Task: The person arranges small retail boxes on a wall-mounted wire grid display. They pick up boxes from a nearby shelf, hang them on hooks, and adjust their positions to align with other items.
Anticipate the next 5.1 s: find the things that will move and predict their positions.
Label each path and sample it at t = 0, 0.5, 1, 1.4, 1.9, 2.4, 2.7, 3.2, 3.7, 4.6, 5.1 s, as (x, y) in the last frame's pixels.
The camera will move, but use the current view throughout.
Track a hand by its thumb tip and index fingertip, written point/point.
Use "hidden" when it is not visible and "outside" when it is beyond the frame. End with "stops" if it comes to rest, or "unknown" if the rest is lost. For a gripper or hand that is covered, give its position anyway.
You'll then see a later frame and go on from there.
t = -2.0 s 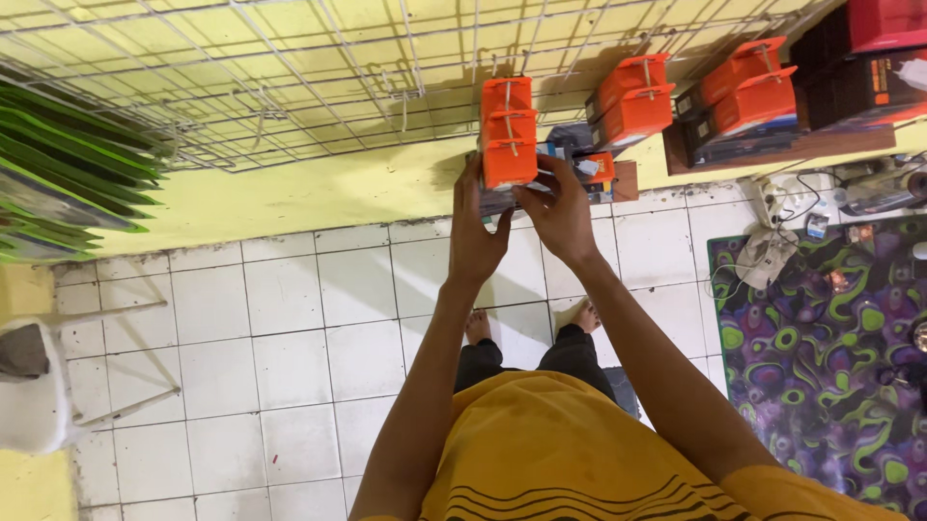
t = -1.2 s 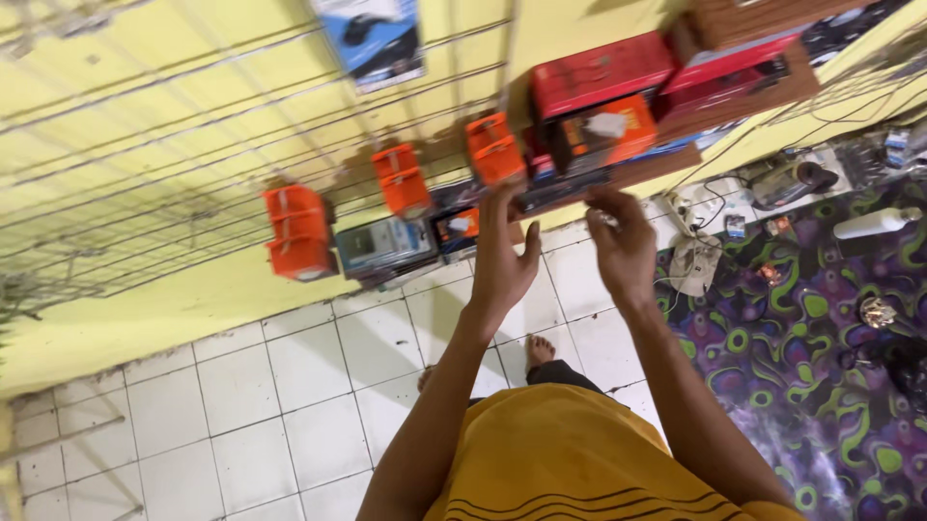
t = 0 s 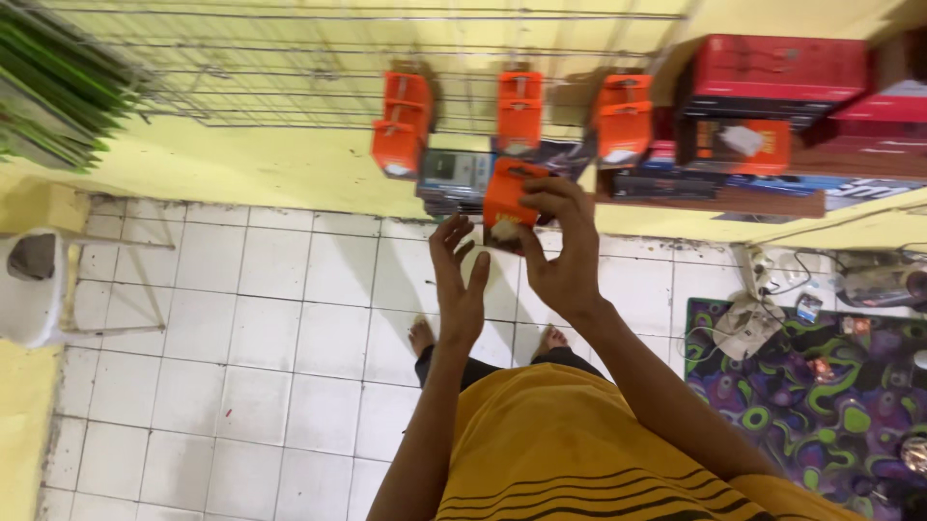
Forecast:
orange charger box: (511, 201) (340, 217) (321, 151) (318, 121) (329, 117) stops
orange charger box: (736, 145) (736, 145) (736, 145) (736, 145) (736, 145) (736, 145) (736, 145) (736, 145) (729, 156) (652, 245) (387, 194)
left hand: (487, 254)/(457, 217) (368, 247)/(349, 203) (348, 179)/(329, 136) (347, 148)/(329, 110) (367, 174)/(342, 147) (469, 256)/(474, 242) (590, 232)/(599, 210) (714, 189)/(714, 131) (693, 189)/(687, 145) (614, 284)/(613, 243) (405, 235)/(398, 195)
right hand: (518, 227)/(525, 200) (361, 237)/(362, 203) (344, 190)/(355, 141) (340, 174)/(358, 126) (360, 204)/(387, 162) (560, 275)/(571, 260) (715, 277)/(732, 257) (775, 172)/(835, 130) (735, 181)/(767, 143) (654, 265)/(683, 226) (416, 231)/(422, 189)

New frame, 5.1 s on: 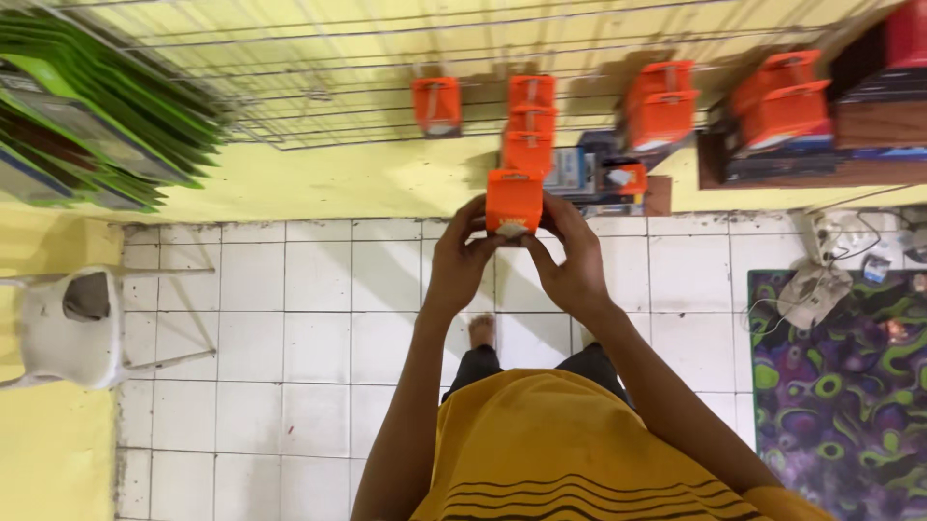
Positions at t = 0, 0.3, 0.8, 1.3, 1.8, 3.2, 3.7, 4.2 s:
orange charger box: (513, 204) (428, 170) (403, 119) (390, 139) stops
orange charger box: hidden hidden hidden hidden hidden outside (892, 172) (400, 229)
left hand: (502, 242)/(490, 198) (438, 213)/(424, 172) (426, 163)/(416, 135) (460, 194)/(451, 177) (622, 234)/(626, 213) outside (698, 228)/(672, 158) (433, 252)/(406, 198)
right hand: (526, 238)/(534, 191) (461, 208)/(465, 163) (443, 161)/(447, 125) (463, 216)/(475, 176) (704, 244)/(717, 224) outside (803, 208)/(873, 132) (457, 254)/(459, 184)

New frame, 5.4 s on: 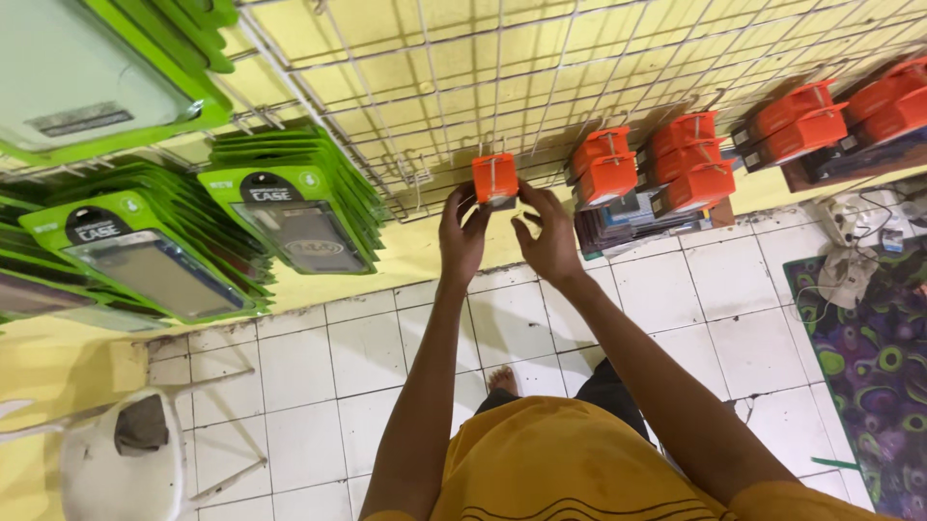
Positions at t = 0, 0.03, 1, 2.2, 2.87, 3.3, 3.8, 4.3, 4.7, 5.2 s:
orange charger box: (495, 181) (495, 178) (530, 155) stops
orange charger box: hidden hidden hidden hidden outside (903, 394) (596, 397) (494, 240) (528, 184) (534, 176)
left hand: (490, 208)/(473, 184) (488, 209)/(469, 187) (877, 242)/(872, 215) outside outside (779, 357)/(726, 331) (576, 375)/(534, 352) (497, 263)/(471, 229) (521, 221)/(504, 191) (540, 234)/(523, 218)
right hand: (518, 219)/(519, 176) (519, 223)/(521, 180) outside outside outside (780, 332)/(769, 275) (583, 348)/(563, 298) (513, 244)/(509, 204) (542, 210)/(546, 182) (600, 232)/(604, 208)

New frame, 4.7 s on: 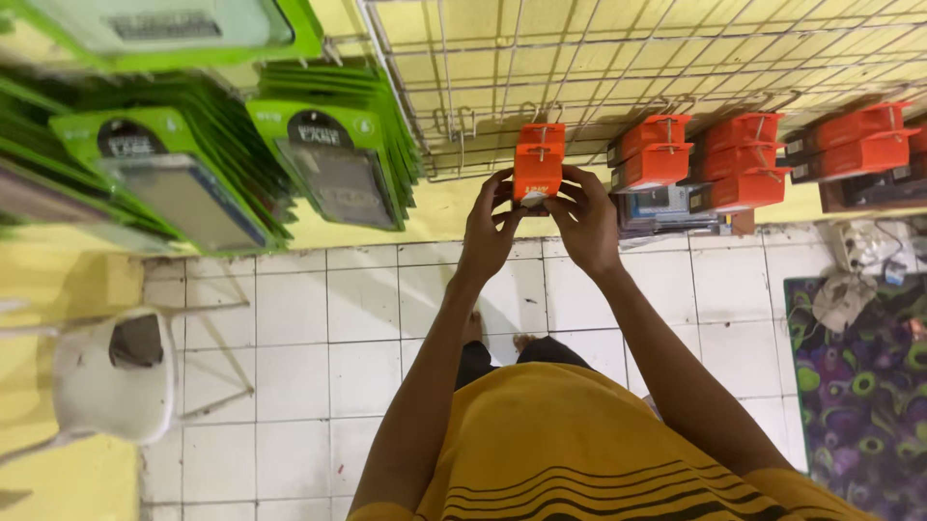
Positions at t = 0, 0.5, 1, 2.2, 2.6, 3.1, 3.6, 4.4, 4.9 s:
gray cable box: hidden hidden hidden outside outside outside (884, 160) (828, 31) outside
left hand: (522, 210)/(509, 172) (541, 224)/(526, 203) (726, 288)/(726, 273) outside outside outside (827, 217)/(794, 149) (786, 67)/outside (759, 31)/outside
right hand: (549, 201)/(560, 168) (611, 236)/(621, 209) (784, 306)/(797, 284) outside outside outside (903, 165)/outside outside unknown

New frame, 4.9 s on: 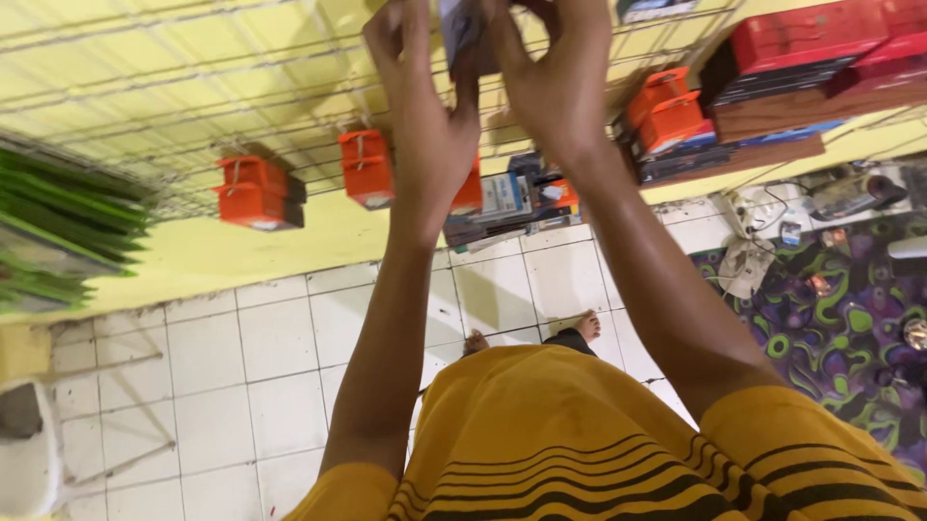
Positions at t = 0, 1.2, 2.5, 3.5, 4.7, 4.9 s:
gray cable box: (466, 29) outside stops
red cable box: (808, 36) (774, 38) outside outside stops
red cable box: (901, 43) (901, 43) (901, 43) (901, 43) (877, 35) (890, 45)
left hand: (463, 62)/outside (738, 114)/(720, 51) (626, 75)/outside (724, 164)/(722, 120) (834, 106)/(823, 41) (858, 123)/(836, 52)

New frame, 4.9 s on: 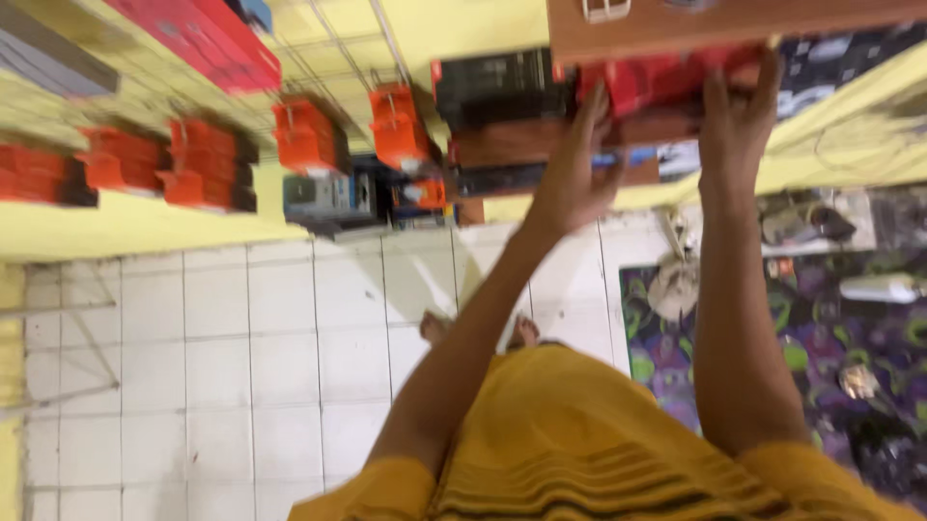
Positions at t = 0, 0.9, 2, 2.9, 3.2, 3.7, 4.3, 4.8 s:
red cable box: (672, 75) (381, 230) outside outside outside outside hidden hidden
left hand: (630, 163)/(595, 82) (374, 265)/(360, 229) outside outside outside (260, 213)/(247, 187) (561, 129)/(549, 54) (566, 131)/(539, 60)
right hand: (711, 84)/(762, 50) (390, 264)/(382, 211) outside outside outside (420, 198)/(427, 177) (630, 75)/(674, 39) (627, 62)/(659, 27)

